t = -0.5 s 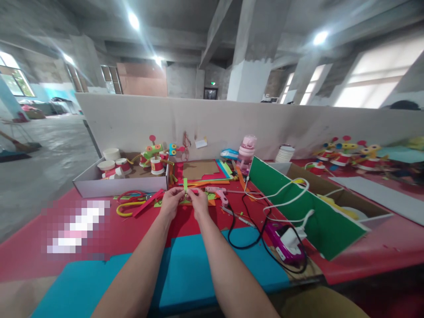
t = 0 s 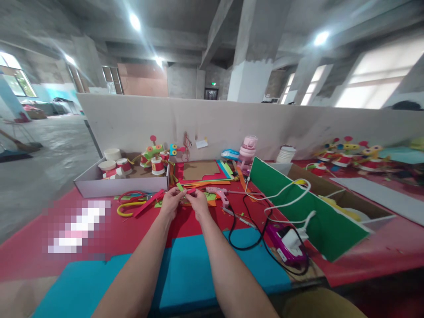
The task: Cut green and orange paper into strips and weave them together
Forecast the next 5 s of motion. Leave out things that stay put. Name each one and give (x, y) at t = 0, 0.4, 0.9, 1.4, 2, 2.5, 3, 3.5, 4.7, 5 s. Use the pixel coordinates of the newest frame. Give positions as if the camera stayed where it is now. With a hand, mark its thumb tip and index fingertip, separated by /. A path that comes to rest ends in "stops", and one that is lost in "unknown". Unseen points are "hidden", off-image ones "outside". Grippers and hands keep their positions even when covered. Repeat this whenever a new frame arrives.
green paper strip: (181, 188) (181, 194) (185, 185) (184, 185) (184, 184) (188, 184) (187, 184) (194, 183) (190, 186) (189, 185)
left hand: (188, 190)/(184, 191) (180, 186)/(178, 189) (189, 190)/(187, 189) (188, 190)/(185, 190) (188, 190)/(185, 189) (187, 192)/(186, 188) (186, 189)/(184, 190) stops
right hand: (184, 192)/(186, 192) (184, 195)/(186, 195) (187, 190)/(190, 190) (192, 185)/(191, 190) (187, 189)/(189, 190) (187, 189)/(187, 190) (185, 190)/(186, 190) (190, 188)/(194, 190) (187, 189)/(190, 191) (185, 190)/(188, 191)

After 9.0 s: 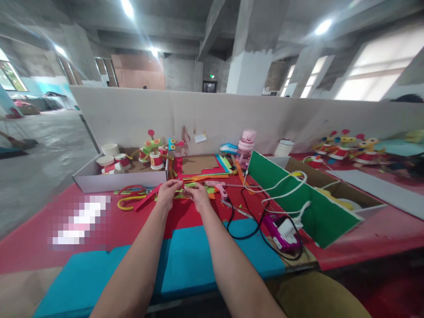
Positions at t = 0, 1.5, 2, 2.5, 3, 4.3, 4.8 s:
green paper strip: (189, 185) (189, 185) (185, 185) (184, 185) (181, 183) (185, 180) (183, 179)
left hand: (184, 181)/(181, 183) (187, 183)/(185, 183) (187, 184)/(184, 183) (186, 188)/(187, 184) (187, 182)/(184, 183) (176, 175)/(177, 181) (186, 182)/(184, 183)

